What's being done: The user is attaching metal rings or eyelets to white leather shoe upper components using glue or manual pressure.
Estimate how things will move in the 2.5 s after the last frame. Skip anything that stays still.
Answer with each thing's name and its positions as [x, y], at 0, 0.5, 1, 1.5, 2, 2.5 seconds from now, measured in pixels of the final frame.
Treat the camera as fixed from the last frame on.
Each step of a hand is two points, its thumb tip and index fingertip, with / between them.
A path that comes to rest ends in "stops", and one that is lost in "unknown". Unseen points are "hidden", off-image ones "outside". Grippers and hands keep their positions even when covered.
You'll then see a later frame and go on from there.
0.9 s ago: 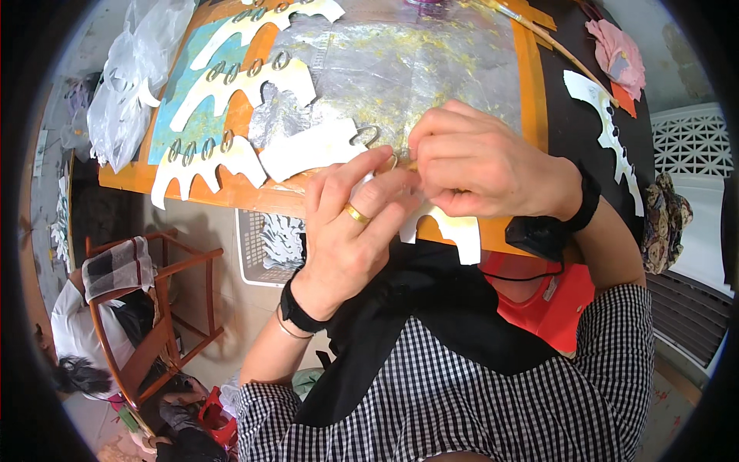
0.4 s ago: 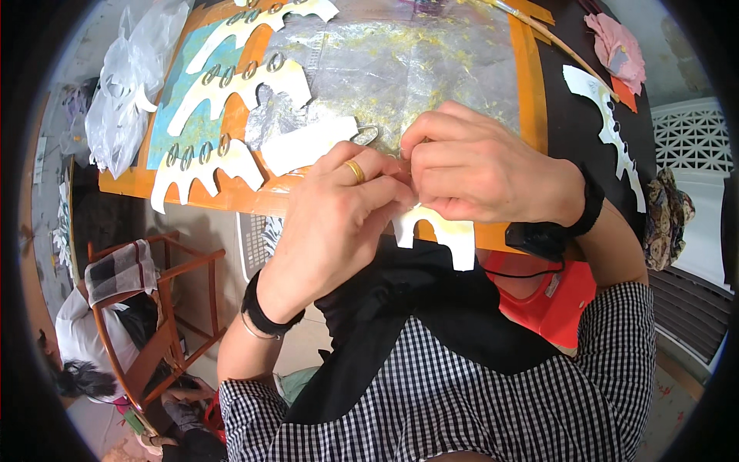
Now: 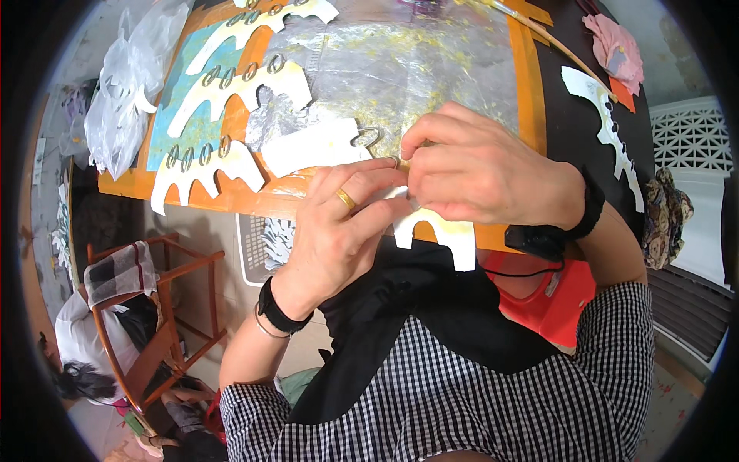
left hand: [383, 220]/[406, 204] [387, 218]/[405, 208] [395, 216]/[409, 203] [395, 214]/[407, 203] [392, 211]/[407, 199] [401, 213]/[405, 201]
right hand: [430, 205]/[431, 189] [434, 202]/[439, 195] [433, 189]/[433, 179] [437, 195]/[441, 195] [448, 195]/[419, 193] [451, 218]/[434, 210]

